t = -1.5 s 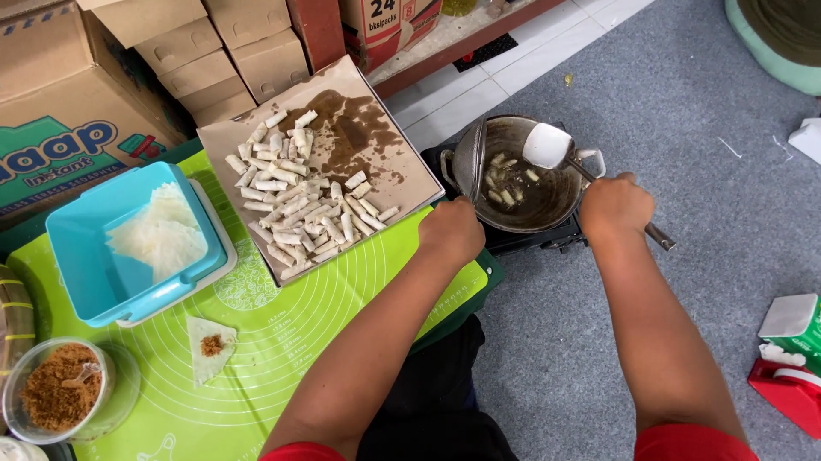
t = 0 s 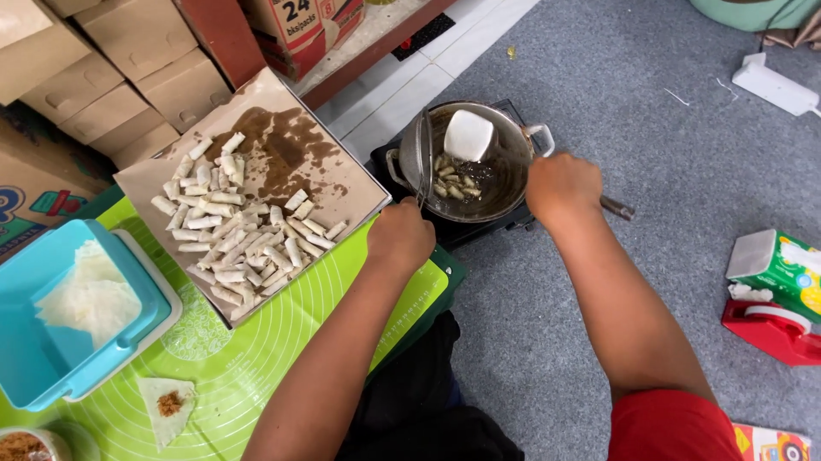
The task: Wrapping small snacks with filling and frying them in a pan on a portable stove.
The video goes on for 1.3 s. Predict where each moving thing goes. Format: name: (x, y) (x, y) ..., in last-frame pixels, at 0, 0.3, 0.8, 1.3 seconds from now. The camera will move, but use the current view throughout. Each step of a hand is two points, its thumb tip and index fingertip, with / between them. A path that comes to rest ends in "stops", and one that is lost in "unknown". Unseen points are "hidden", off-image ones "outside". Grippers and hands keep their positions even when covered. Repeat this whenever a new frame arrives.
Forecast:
metal spatula: (503, 154) (518, 150) (499, 174) (503, 154)
right hand: (543, 173)/(546, 183) (548, 173)/(551, 173) (543, 191)/(539, 199) (538, 203)/(543, 195)

